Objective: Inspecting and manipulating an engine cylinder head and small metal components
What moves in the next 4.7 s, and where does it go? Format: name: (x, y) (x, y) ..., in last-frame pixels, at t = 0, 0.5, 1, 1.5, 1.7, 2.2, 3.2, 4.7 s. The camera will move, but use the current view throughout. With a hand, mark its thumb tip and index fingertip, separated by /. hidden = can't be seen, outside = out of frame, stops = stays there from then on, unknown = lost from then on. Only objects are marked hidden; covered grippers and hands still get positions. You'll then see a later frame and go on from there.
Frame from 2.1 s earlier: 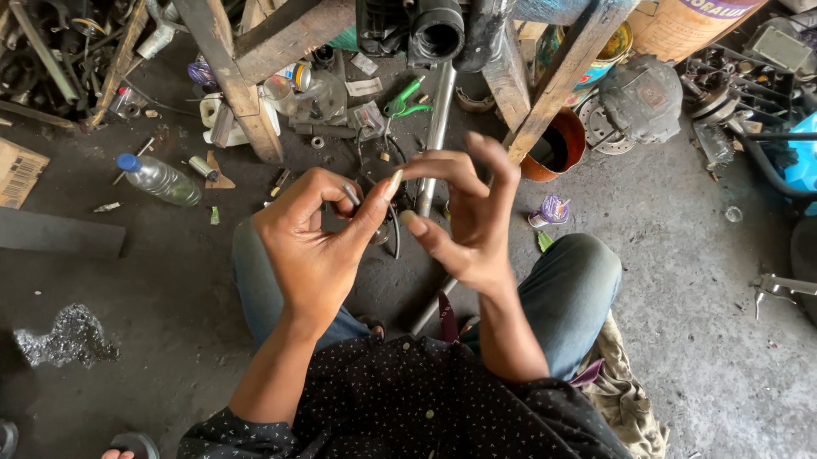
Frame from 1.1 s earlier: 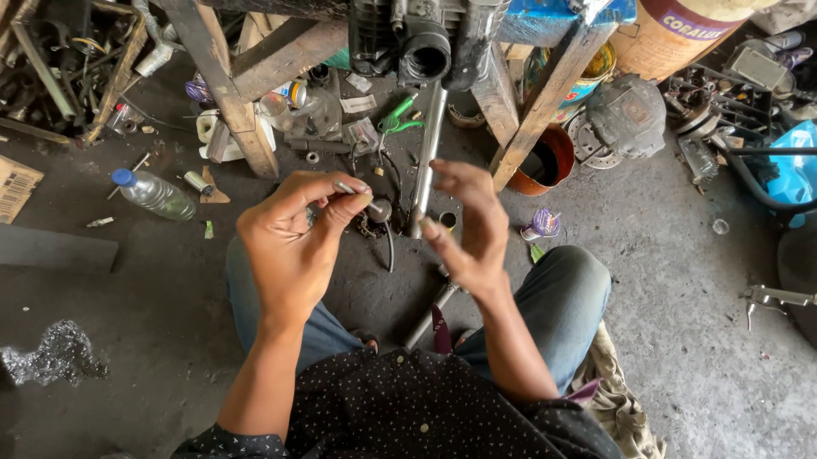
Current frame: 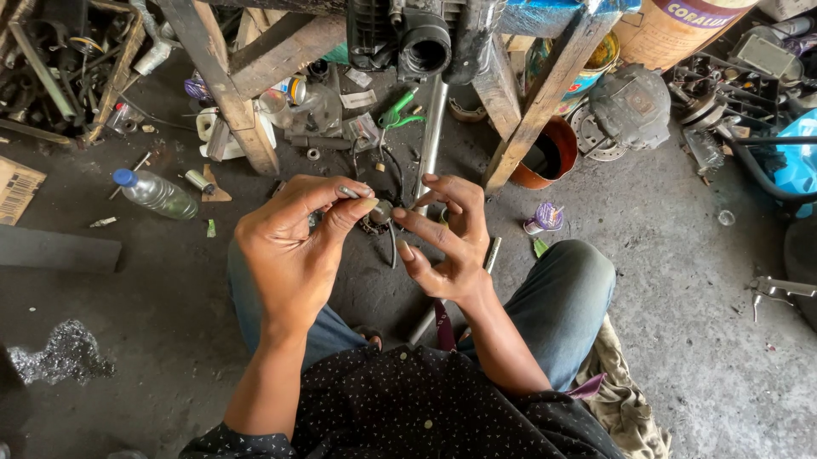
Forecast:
metal engine valve: (364, 201) (369, 201) (372, 199) (365, 198) (366, 198) (361, 199) (356, 193) (404, 229)
left hand: (369, 205)/(360, 189) (373, 207)/(364, 191) (379, 203)/(368, 189) (371, 201)/(359, 184) (376, 202)/(361, 186) (369, 203)/(355, 183) (363, 198)/(346, 176) (407, 224)/(405, 225)
right hand: (401, 244)/(395, 213) (409, 248)/(406, 211) (406, 247)/(401, 212) (415, 247)/(407, 219) (402, 246)/(396, 213) (412, 239)/(403, 203) (423, 233)/(421, 190) (506, 181)/(550, 165)

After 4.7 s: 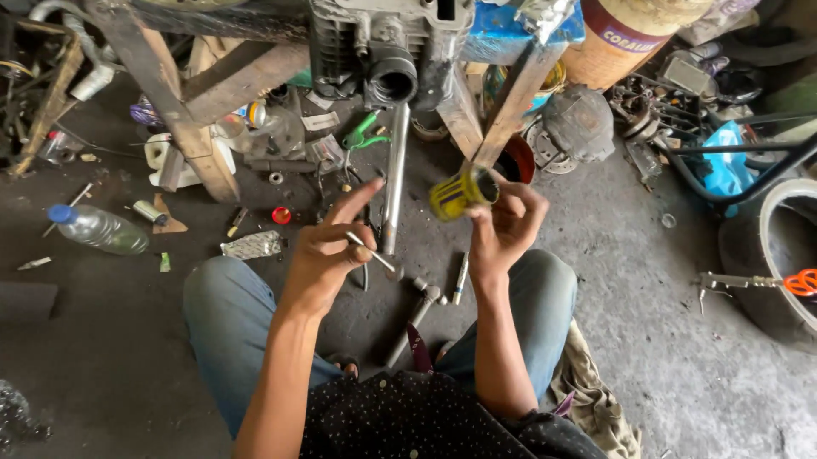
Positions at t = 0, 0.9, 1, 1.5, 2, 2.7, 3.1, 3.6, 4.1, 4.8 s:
metal engine valve: (374, 255) (410, 275) (408, 273) (394, 250) (317, 225) (355, 210) (449, 200) outside outside outside
small yellow paste can: (462, 193) (424, 227) (422, 226) (421, 211) (429, 239) (428, 244) stops
left hand: (377, 250)/(375, 251) (424, 285)/(424, 269) (419, 283)/(420, 267) (411, 257)/(413, 243) (329, 225)/(323, 224) (334, 226)/(336, 230) (363, 242)/(374, 240) (314, 149)/(354, 122) (343, 102)/(368, 74) (339, 89)/(354, 69)
right hand: (469, 204)/(509, 188) (428, 254)/(476, 240) (421, 254)/(463, 213) (426, 222)/(475, 202) (419, 243)/(437, 229) (370, 226)/(360, 205) (436, 185)/(436, 190) outside outside outside

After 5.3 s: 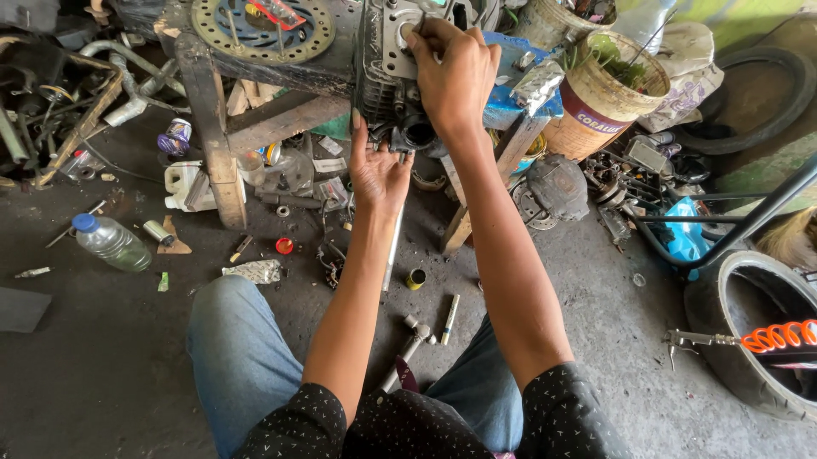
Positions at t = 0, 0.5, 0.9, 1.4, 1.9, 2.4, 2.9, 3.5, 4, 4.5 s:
gray rubber hose: (358, 287) (358, 287) (358, 287) (358, 287) (358, 287) (358, 287) (358, 287) (352, 254) (406, 187) (413, 147)
left hand: (363, 125)/(365, 102) (363, 123)/(371, 103) (366, 127)/(364, 100) (365, 125)/(375, 102) (362, 126)/(371, 105) (366, 131)/(365, 108) (361, 124)/(368, 96) (364, 123)/(360, 111) (382, 111)/(370, 67) (420, 76)/(433, 60)
right hand: (408, 34)/(422, 31) (408, 33)/(423, 22) (400, 52)/(427, 35) (464, 65)/(413, 33) (457, 74)/(409, 39) (461, 67)/(432, 44) (370, 264)/(373, 257) (344, 202)/(351, 183) (395, 168)/(389, 168) (389, 146)/(384, 132)

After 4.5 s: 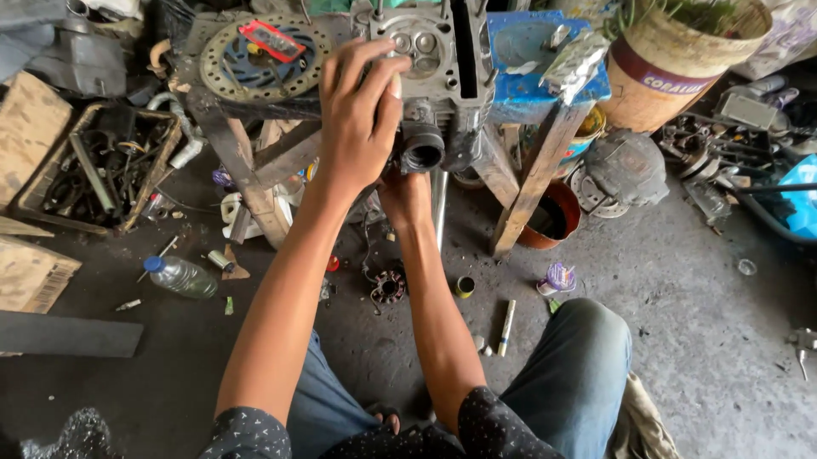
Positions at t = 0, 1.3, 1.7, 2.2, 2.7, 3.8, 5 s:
gray rubber hose: (370, 195) (357, 249) (359, 235) (352, 220) (364, 236) (356, 231) (363, 231)
right hand: (397, 157)/(390, 142) (395, 164)/(391, 163) (405, 151)/(394, 143) (393, 162)/(392, 147) (401, 171)/(408, 186) (424, 156)/(406, 149) (422, 152)/(406, 172)

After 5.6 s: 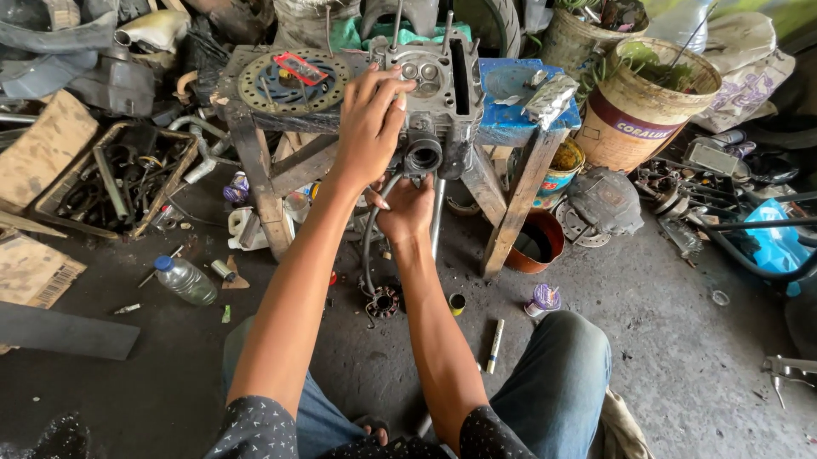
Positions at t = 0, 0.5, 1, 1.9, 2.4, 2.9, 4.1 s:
gray rubber hose: (369, 227) (366, 228) (370, 228) (366, 216) (366, 223) (360, 212) (357, 221)
right hand: (421, 167)/(413, 177) (422, 165)/(401, 167) (422, 166)/(402, 168) (417, 167)/(399, 176) (426, 168)/(401, 176) (407, 170)/(389, 182) (425, 167)/(397, 177)

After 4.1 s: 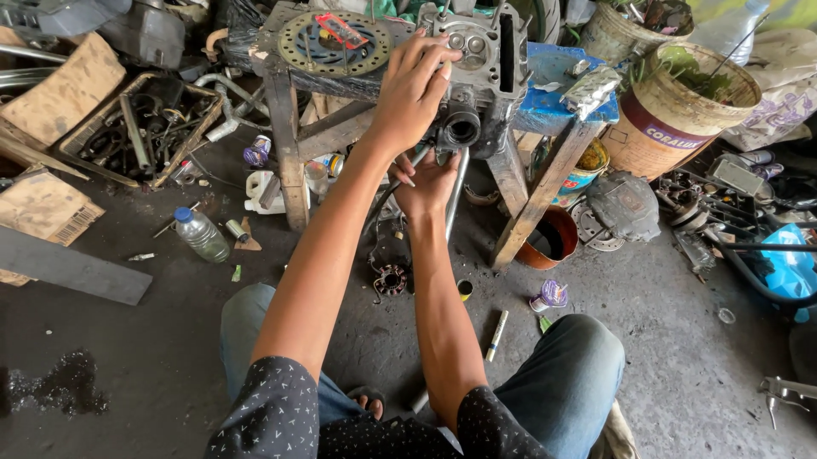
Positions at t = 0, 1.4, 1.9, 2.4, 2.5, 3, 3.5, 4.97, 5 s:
left hand: (448, 69)/(457, 57) (447, 69)/(457, 57) (451, 68)/(457, 54) (451, 59)/(454, 58) (451, 54)/(454, 55) (434, 48)/(447, 11) (385, 131)/(416, 125) (404, 142)/(430, 130) (404, 142)/(430, 129)
right hand: (459, 148)/(433, 153) (459, 145)/(444, 155) (440, 136)/(428, 124) (440, 142)/(433, 129) (437, 144)/(435, 143) (440, 152)/(429, 156) (467, 191)/(472, 173) (479, 65)/(462, 40) (479, 64)/(463, 39)

